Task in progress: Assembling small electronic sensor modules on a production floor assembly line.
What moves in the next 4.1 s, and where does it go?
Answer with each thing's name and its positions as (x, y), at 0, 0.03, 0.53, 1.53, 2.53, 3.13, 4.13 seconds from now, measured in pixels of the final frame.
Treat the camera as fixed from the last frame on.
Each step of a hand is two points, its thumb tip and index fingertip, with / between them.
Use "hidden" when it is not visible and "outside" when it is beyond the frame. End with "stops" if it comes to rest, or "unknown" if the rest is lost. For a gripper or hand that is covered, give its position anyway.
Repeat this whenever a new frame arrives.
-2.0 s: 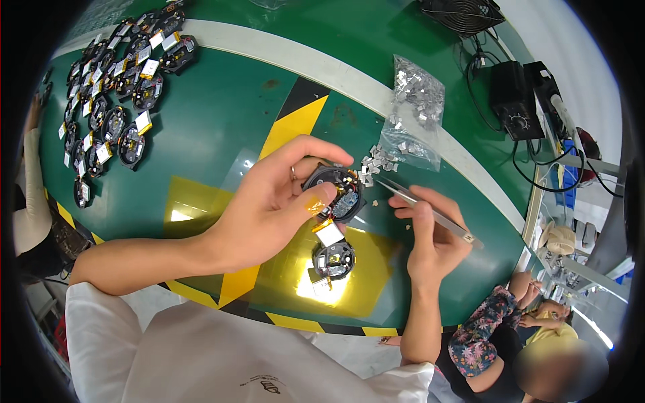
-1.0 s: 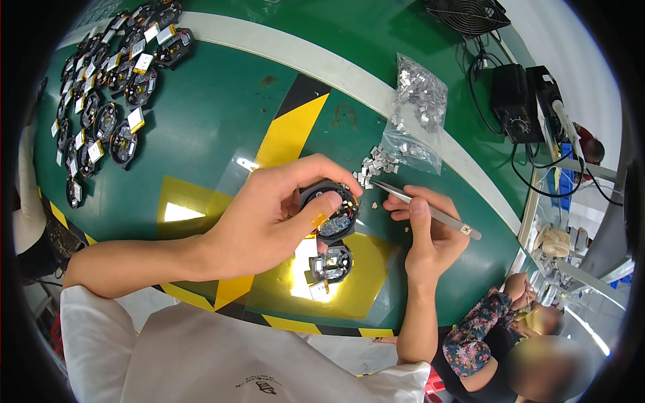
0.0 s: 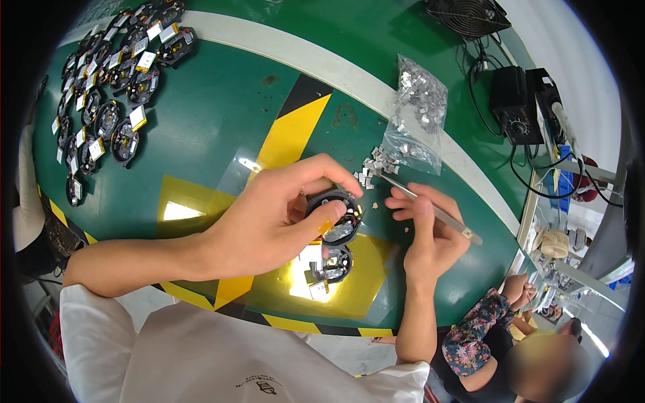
metal tweezers: (431, 209) (431, 211) (377, 280) (388, 281) (446, 355) (388, 293) (392, 289)
round black housing with battery: (334, 216) (334, 214) (340, 222) (334, 224) (331, 235) (332, 236) (337, 238)
small silver tab: (378, 173) (376, 172) (347, 215) (351, 217) (342, 226) (348, 229) (353, 230)
left hand: (337, 212)/(350, 198) (337, 212)/(351, 198) (335, 227)/(361, 203) (334, 219)/(356, 207) (329, 241)/(347, 223) stops
right hand: (416, 197)/(412, 183) (419, 199)/(414, 185) (356, 259)/(365, 252) (359, 265)/(377, 248) outside/(457, 372) (366, 284)/(384, 265) (376, 272)/(388, 251)

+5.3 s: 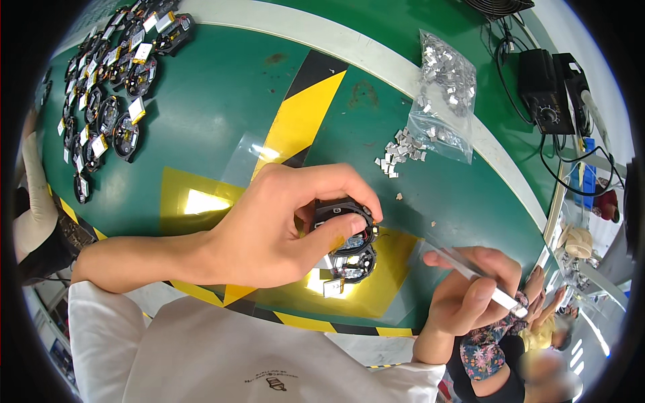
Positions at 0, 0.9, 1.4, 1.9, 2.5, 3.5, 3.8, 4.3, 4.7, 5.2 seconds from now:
metal tweezers: (471, 274) (456, 276) (436, 281) (428, 278) (464, 268) (439, 261) (439, 259) (451, 270) (469, 269) (408, 292)
left hand: (345, 225)/(364, 216) (350, 229)/(369, 220) (358, 232)/(378, 197) (356, 238)/(378, 207) (348, 237)/(373, 214) (332, 231)/(368, 222) (337, 231)/(371, 222) (348, 237)/(368, 225) (346, 243)/(374, 224) (337, 237)/(378, 208)
right hand: (487, 291)/(483, 248) (451, 284)/(451, 250) (416, 283)/(420, 256) (401, 280)/(405, 258) (472, 291)/(457, 262) (415, 257)/(407, 244) (416, 255)/(410, 240) (444, 273)/(440, 250) (478, 277)/(463, 246) (377, 271)/(392, 260)

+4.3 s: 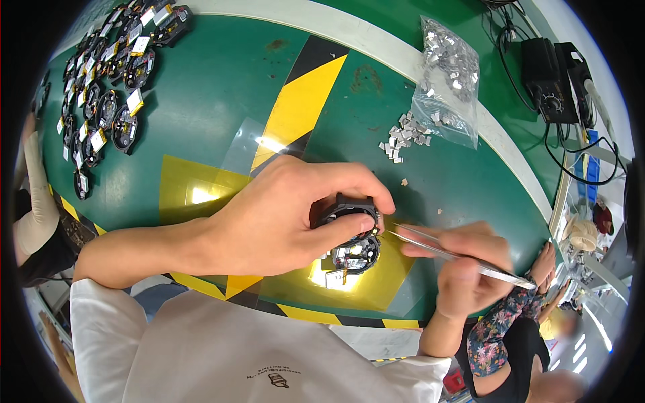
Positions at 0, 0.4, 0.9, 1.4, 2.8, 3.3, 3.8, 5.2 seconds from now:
metal tweezers: (462, 258) (480, 256) (417, 281) (408, 278) (427, 256) (444, 228) (535, 253) (489, 199)
round black housing with battery: (349, 220) (352, 224) (354, 215) (353, 212) (363, 229) (427, 228) (517, 257) hidden
round black housing with battery: (171, 26) (171, 26) (171, 26) (171, 26) (171, 26) (171, 26) (170, 21) (369, 183)
left hand: (355, 224)/(375, 211) (353, 230)/(381, 211) (343, 224)/(386, 194) (345, 222)/(381, 197) (366, 232)/(394, 203) (393, 201)/(401, 164) (172, 35)/outside (356, 216)/(409, 165)
right hand: (455, 261)/(450, 236) (489, 264)/(473, 233) (385, 259)/(400, 247) (376, 254)/(394, 239) (450, 237)/(438, 215) (440, 227)/(448, 218) (536, 252)/(542, 251) (485, 188)/(474, 186)

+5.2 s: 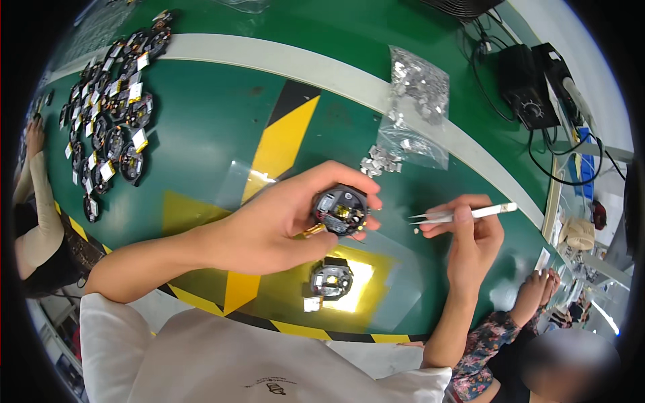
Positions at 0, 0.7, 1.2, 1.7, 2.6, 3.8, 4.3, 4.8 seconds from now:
metal tweezers: (464, 214) (417, 266) (420, 261) (424, 261) (361, 293) (424, 294) (469, 247) (448, 263)
round black housing with battery: (341, 210) (332, 223) (334, 222) (333, 223) (332, 227) (327, 219) (354, 214) (360, 239)
left hand: (332, 239)/(376, 191) (344, 227)/(358, 203) (345, 228)/(361, 203) (345, 226)/(364, 223) (341, 224)/(365, 223) (350, 217)/(362, 219) (341, 240)/(377, 192) (345, 271)/(378, 218)
right hand: (459, 204)/(449, 203) (392, 273)/(409, 245) (395, 257)/(410, 240) (401, 254)/(414, 239) (347, 281)/(363, 275) (385, 280)/(408, 276) (465, 236)/(457, 223) (439, 278)/(437, 241)

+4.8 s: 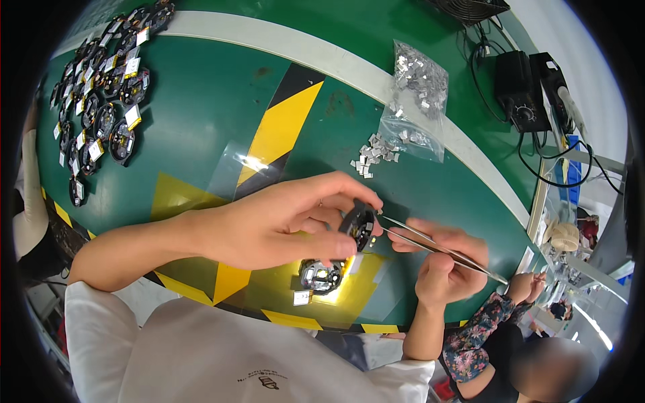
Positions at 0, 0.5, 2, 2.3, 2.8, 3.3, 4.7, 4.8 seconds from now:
metal tweezers: (443, 252) (437, 259) (416, 284) (414, 286) (391, 301) (391, 306) (376, 274) (375, 272)
round black housing with battery: (358, 227) (352, 221) (353, 227) (352, 225) (332, 230) (328, 234) stops
left hand: (344, 257)/(375, 206) (349, 225)/(373, 204) (343, 227)/(371, 209) (342, 229)/(371, 205) (329, 241)/(363, 226) (332, 248)/(362, 236) (334, 247)/(354, 225) (334, 248)/(353, 227)
right hand: (436, 266)/(432, 231) (416, 263)/(424, 237) (389, 291)/(407, 260) (371, 283)/(403, 260) (359, 297)/(384, 274) (365, 313)/(392, 281) (349, 248)/(361, 243) (349, 248)/(360, 243)

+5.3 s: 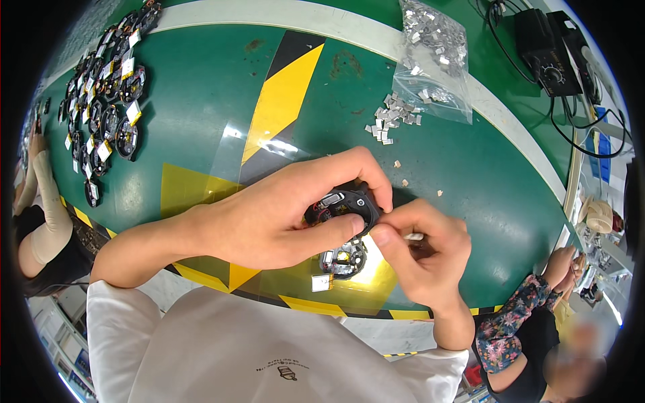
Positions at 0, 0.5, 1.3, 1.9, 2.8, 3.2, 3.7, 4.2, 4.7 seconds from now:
metal tweezers: (413, 238) (475, 229) (457, 200) (457, 172) (477, 183) (465, 168) (477, 218) (395, 251) (397, 259)
round black housing with battery: (342, 212) (335, 198) (331, 171) (324, 134) (332, 140) (338, 146) (349, 156) (342, 171) (343, 172)
small silver tab: hidden hidden hidden hidden (390, 141) (393, 142) (401, 156) (347, 160) (354, 169)
left hand: (351, 228)/(377, 209) (363, 211)/(372, 182) (351, 167)/(374, 157) (319, 140)/(360, 91) (328, 162)/(369, 105) (337, 163)/(377, 117) (336, 188)/(382, 121) (347, 180)/(375, 155) (345, 174)/(372, 158)
right hand: (372, 231)/(377, 224) (498, 212)/(422, 200) (429, 192)/(433, 173) (435, 159)/(434, 137) (466, 170)/(459, 156) (454, 154)/(441, 148) (463, 211)/(463, 186) (370, 226)/(379, 203) (368, 230)/(382, 202)

